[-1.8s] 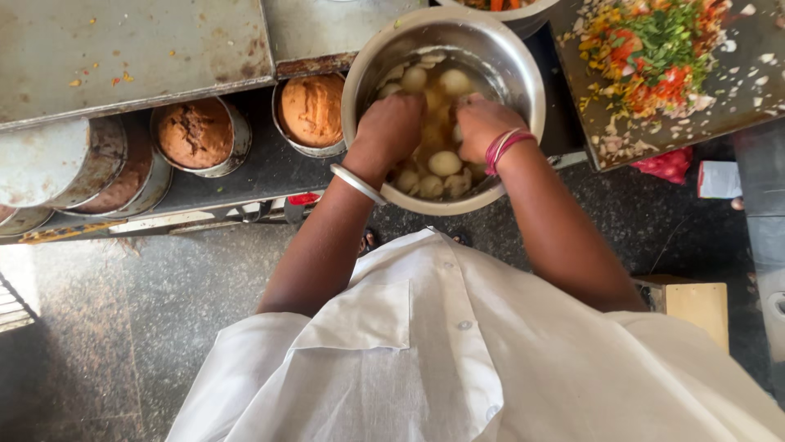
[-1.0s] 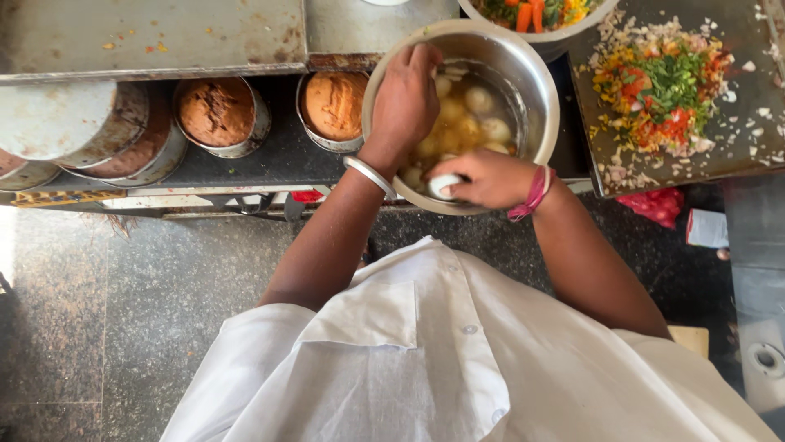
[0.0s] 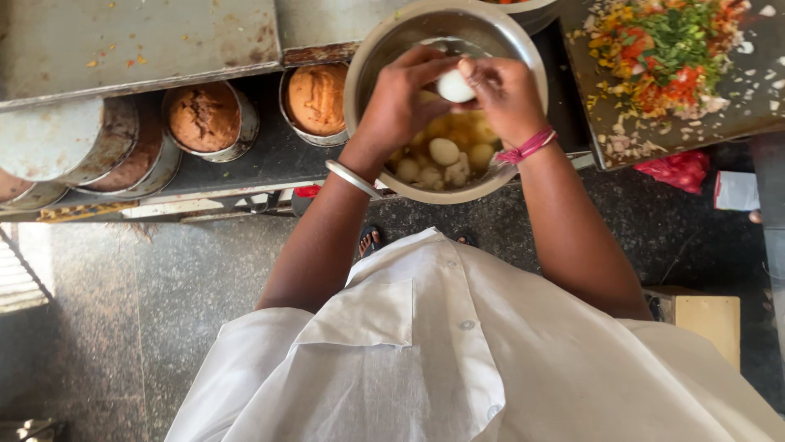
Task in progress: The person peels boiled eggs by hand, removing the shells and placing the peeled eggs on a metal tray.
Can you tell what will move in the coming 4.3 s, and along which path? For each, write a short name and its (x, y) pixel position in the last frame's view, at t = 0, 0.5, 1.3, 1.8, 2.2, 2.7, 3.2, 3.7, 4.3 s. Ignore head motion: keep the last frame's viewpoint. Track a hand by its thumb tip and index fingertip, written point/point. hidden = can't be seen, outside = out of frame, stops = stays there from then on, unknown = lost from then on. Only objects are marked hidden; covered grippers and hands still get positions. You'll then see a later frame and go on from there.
white boiled egg: (456, 85) (459, 69) (451, 77) (433, 73) (440, 83) (449, 93) (457, 103) (298, 15) hidden
left hand: (458, 106)/(462, 54) (457, 95)/(458, 40) (459, 101)/(438, 59) (440, 75)/(432, 51) (439, 75)/(439, 66) (418, 122)/(414, 117) (453, 120)/(443, 47) (430, 125)/(422, 105) (407, 111)/(409, 108)
right hand: (465, 67)/(462, 73) (459, 65)/(458, 61) (447, 88)/(448, 63) (460, 84)/(450, 47) (442, 97)/(451, 67) (468, 151)/(461, 145) (452, 86)/(447, 67) (308, 0)/outside (467, 93)/(445, 75)

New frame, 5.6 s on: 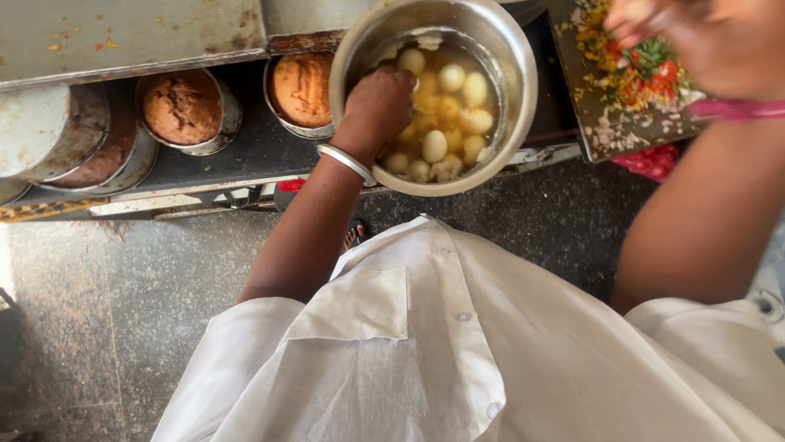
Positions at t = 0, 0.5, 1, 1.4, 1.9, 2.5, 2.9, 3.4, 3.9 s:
white boiled egg: (434, 146) (434, 146) (434, 146) (434, 146) (427, 128) (447, 67) (442, 70) stops
left hand: (409, 103)/(410, 89) (414, 105)/(411, 85) (405, 107)/(399, 88) (397, 91)/(404, 75) (397, 77)/(401, 56) (439, 92)/(454, 31) (452, 93)/(451, 44) (449, 88)/(445, 38) (449, 101)/(443, 36)
right hand: (560, 84)/(556, 75) (744, 148)/(755, 140) (703, 182)/(712, 177) (456, 140)/(425, 126) (434, 109)/(431, 97) (465, 46)/(448, 55) (450, 58)/(441, 68) (444, 68)/(439, 62) (439, 66)/(438, 70)

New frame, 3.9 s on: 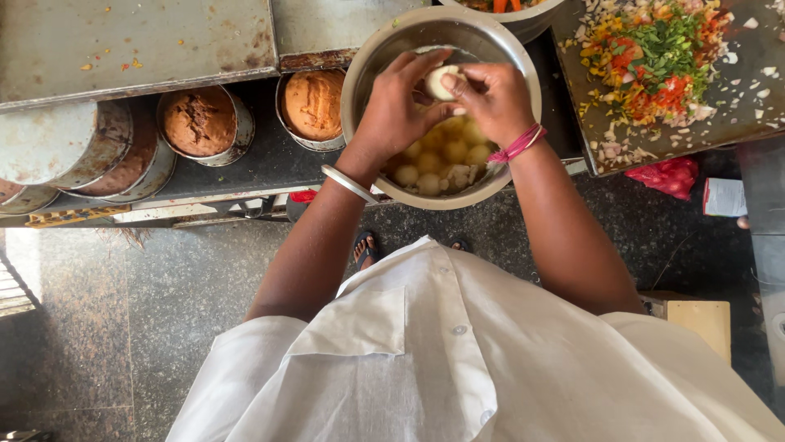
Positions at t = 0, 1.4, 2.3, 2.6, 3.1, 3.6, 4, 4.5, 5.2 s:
white boiled egg: (444, 82) (445, 74) (433, 75) (436, 87) (432, 87) (442, 89) (449, 91) (459, 94) hidden
left hand: (457, 112)/(451, 48) (453, 94)/(448, 42) (447, 97)/(430, 53) (449, 99)/(434, 62) (447, 109)/(428, 72) (423, 152)/(425, 132) (430, 129)/(429, 123) (427, 117)/(426, 120) (432, 101)/(431, 108)
right hand: (446, 78)/(446, 81) (444, 91)/(449, 47) (447, 84)/(443, 63) (457, 75)/(445, 65) (448, 88)/(447, 74) (475, 143)/(447, 90) (469, 154)/(453, 121) (454, 115)/(451, 78) outside

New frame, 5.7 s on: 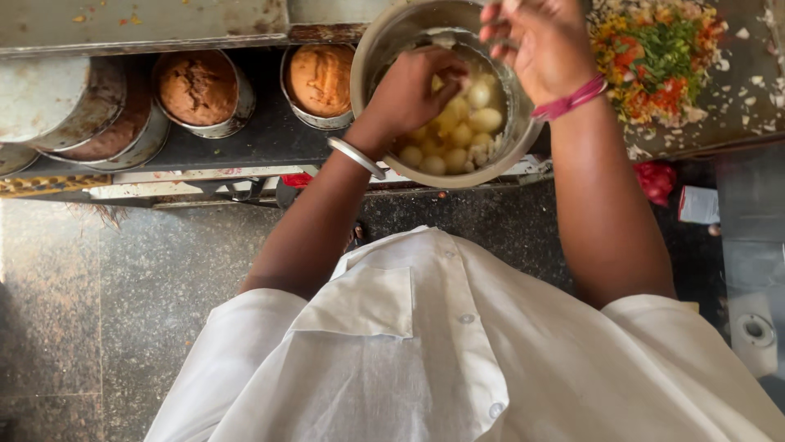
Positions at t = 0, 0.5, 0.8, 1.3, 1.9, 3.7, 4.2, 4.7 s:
left hand: (455, 82)/(457, 68) (504, 100)/(505, 117) (444, 19)/(450, 62) (297, 87)/(291, 59) (256, 39)/(268, 37) outside unknown
right hand: (503, 13)/(495, 17) outside outside (473, 57)/(465, 39) (439, 123)/(431, 97) (438, 120)/(433, 96) (439, 119)/(438, 94) (444, 118)/(440, 94)

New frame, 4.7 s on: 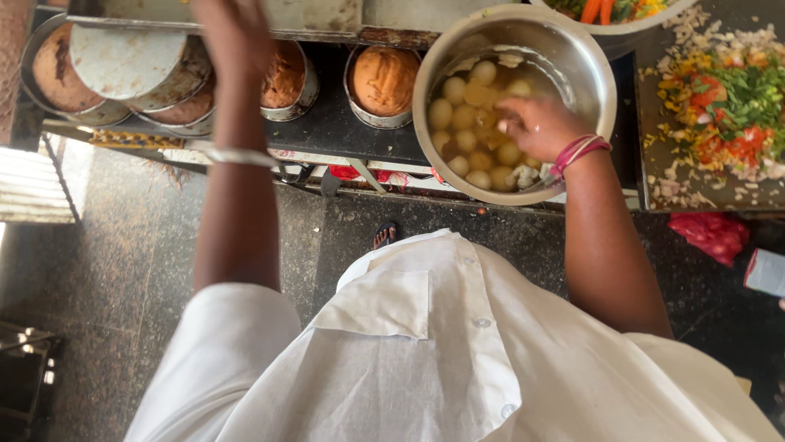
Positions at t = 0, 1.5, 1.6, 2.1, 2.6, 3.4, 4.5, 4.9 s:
white boiled egg: hidden (507, 103) (523, 91) (522, 94) (516, 94) (508, 87) (515, 96) (497, 89)
left hand: outside (520, 114)/(525, 59) (520, 142)/(540, 66) (520, 126)/(532, 61) (511, 117)/(521, 74) (511, 110)/(496, 66) (514, 122)/(515, 83) (508, 103)/(503, 65)
right hand: (499, 131)/(498, 107) (509, 119)/(505, 93) (534, 93)/(521, 73) (529, 87)/(512, 94) (517, 105)/(512, 91) (507, 104)/(509, 69) (521, 84)/(524, 75) (547, 67)/(539, 65)

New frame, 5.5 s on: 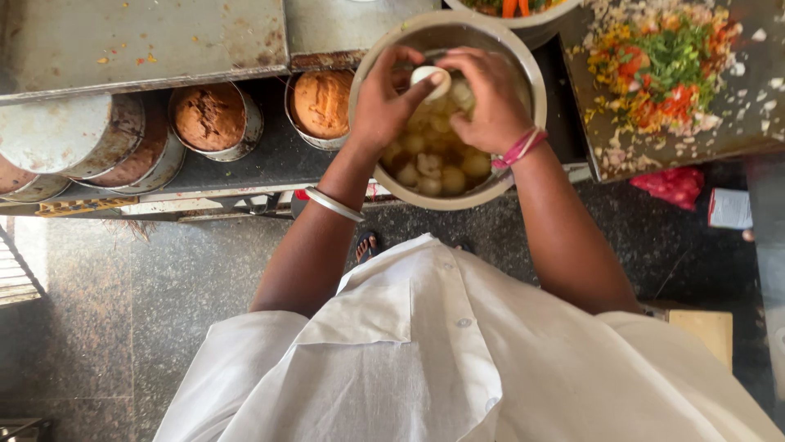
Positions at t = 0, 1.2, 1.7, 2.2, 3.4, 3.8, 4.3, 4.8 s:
white boiled egg: (429, 82) (439, 148) (333, 12) hidden hidden hidden hidden hidden
white boiled egg: hidden hidden hidden hidden (448, 184) (466, 96) (457, 99) (455, 92)
left hand: (437, 78)/(421, 54) (434, 91)/(415, 64) (450, 135)/(444, 112) (432, 134)/(435, 126) (423, 96)/(433, 79) (463, 122)/(460, 71) (456, 124)/(458, 67) (458, 117)/(457, 66)
right hand: (456, 97)/(448, 67) (446, 166)/(428, 134) (336, 2)/outside (455, 34)/(442, 19) (461, 189)/(448, 175) (486, 75)/(468, 81) (460, 92)/(461, 96) (454, 102)/(459, 81)

